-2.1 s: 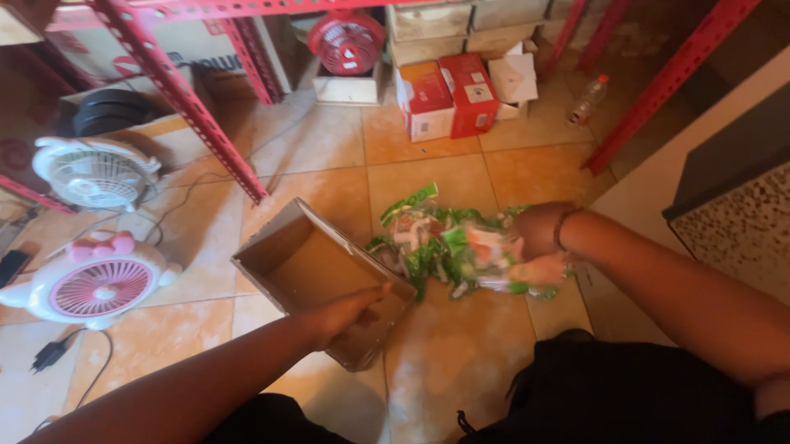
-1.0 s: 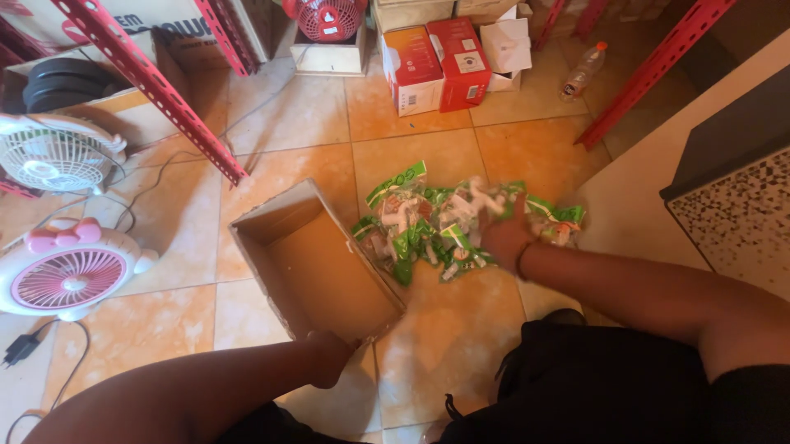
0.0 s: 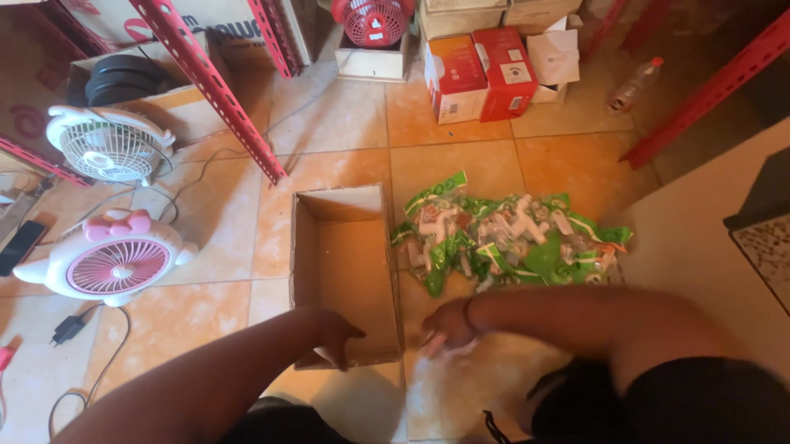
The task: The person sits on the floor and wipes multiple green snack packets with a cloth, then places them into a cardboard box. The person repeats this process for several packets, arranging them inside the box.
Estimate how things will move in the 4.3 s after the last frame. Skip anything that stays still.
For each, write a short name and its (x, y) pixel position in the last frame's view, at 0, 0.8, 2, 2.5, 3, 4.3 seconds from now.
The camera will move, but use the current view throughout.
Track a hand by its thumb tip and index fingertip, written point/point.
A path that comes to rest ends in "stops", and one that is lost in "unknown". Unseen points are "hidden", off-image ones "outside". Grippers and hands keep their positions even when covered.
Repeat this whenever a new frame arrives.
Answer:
open brown cardboard box: (346, 276) (339, 269) (382, 293) (387, 298) (381, 295) (381, 293)
pink cloth: (447, 344) (436, 307) stops
green and clear packet: (436, 222) (423, 216) (350, 251) (342, 253) (337, 245) (330, 239)
green and clear packet: hidden hidden (510, 213) (510, 213) (510, 213) (451, 197)
left hand: (338, 372)/(360, 336) (328, 252)/(322, 247) (336, 324)/(337, 335) (335, 331)/(332, 337) (330, 317)/(318, 311) (328, 299)/(323, 299)
right hand: (445, 345)/(435, 349) (442, 245)/(401, 200) (387, 274)/(374, 258) (373, 280)/(361, 275) (362, 267)/(352, 263) (430, 202)/(431, 165)

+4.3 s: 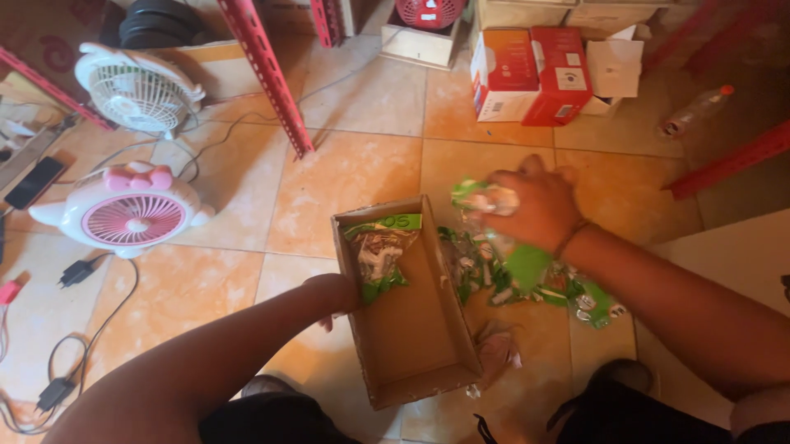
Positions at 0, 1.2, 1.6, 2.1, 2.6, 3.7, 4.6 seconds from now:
green and clear packet: (500, 220) (403, 253) (411, 260) (411, 260) hidden hidden hidden
green and clear packet: hidden (526, 251) (526, 251) (529, 219) (391, 240) (405, 257) (405, 257)
green and clear packet: hidden hidden hidden (595, 246) (595, 246) (595, 246) (435, 196)
left hand: (351, 301)/(344, 299) (344, 311)/(337, 311) (359, 312)/(345, 303) (361, 294)/(345, 297) (375, 264)/(368, 254) (375, 302)/(360, 289) (385, 207)/(376, 211)
right hand: (479, 223)/(485, 184) (399, 292)/(388, 260) (513, 248)/(527, 195) (522, 242)/(538, 224) (402, 253)/(405, 252) (557, 244)/(592, 213) (463, 196)/(465, 179)

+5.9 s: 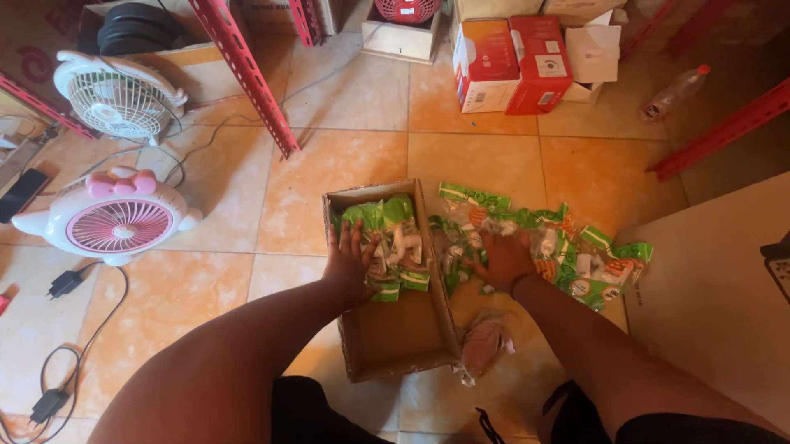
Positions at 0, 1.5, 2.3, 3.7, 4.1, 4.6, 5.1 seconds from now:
green and clear packet: (389, 244) (363, 234) stops
green and clear packet: (506, 247) (402, 274) (391, 333) hidden hidden hidden hidden
green and clear packet: (552, 255) (552, 255) (552, 255) (404, 316) (372, 344) (372, 346) (384, 348)
left hand: (381, 289)/(376, 236) (394, 288)/(383, 271) (402, 339)/(392, 333) (360, 333)/(377, 341) (356, 323)/(339, 332) (351, 313)/(330, 323) (352, 326)/(338, 325)
right hand: (469, 255)/(481, 233) (429, 347)/(400, 351) (515, 265)/(497, 235) (413, 298)/(416, 276) (381, 356)/(365, 320) (367, 340)/(368, 341) (431, 260)/(429, 252)

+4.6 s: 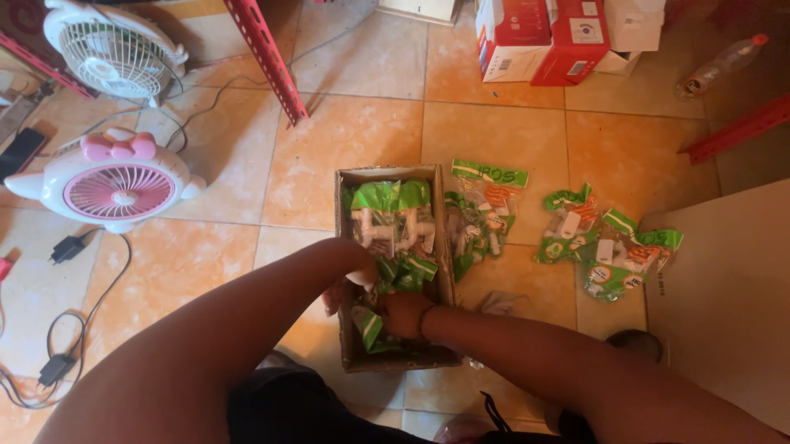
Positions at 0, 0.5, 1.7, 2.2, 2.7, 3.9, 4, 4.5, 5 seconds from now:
green and clear packet: (467, 234) (468, 220) (417, 251) (419, 299) (423, 304) (412, 319) stops
green and clear packet: (488, 194) (488, 194) (488, 194) (488, 194) (488, 194) (387, 243) (382, 246) (394, 237) (382, 233)
left hand: (363, 288)/(341, 296) (363, 300)/(348, 298) (354, 294)/(348, 291) (378, 289)/(367, 289) (401, 339)/(414, 301) (356, 220)/(339, 192) (369, 233)/(343, 189) (408, 278)/(406, 226) (405, 270)/(400, 222)
right hand: (378, 314)/(378, 315) (447, 237)/(446, 228) (447, 254)/(442, 233) (432, 294)/(432, 287) (468, 250)/(450, 240) (381, 303)/(369, 278) (379, 312)/(360, 288) (481, 248)/(475, 231) (534, 266)/(533, 229)

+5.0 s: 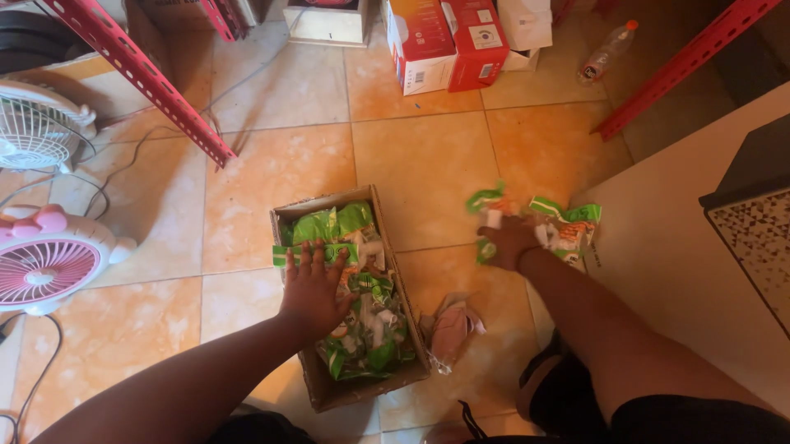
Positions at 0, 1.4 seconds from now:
green and clear packet: (495, 223) (348, 247)
left hand: (356, 296)/(343, 250) (370, 312)/(355, 243)
right hand: (484, 265)/(476, 229) (369, 289)/(358, 244)

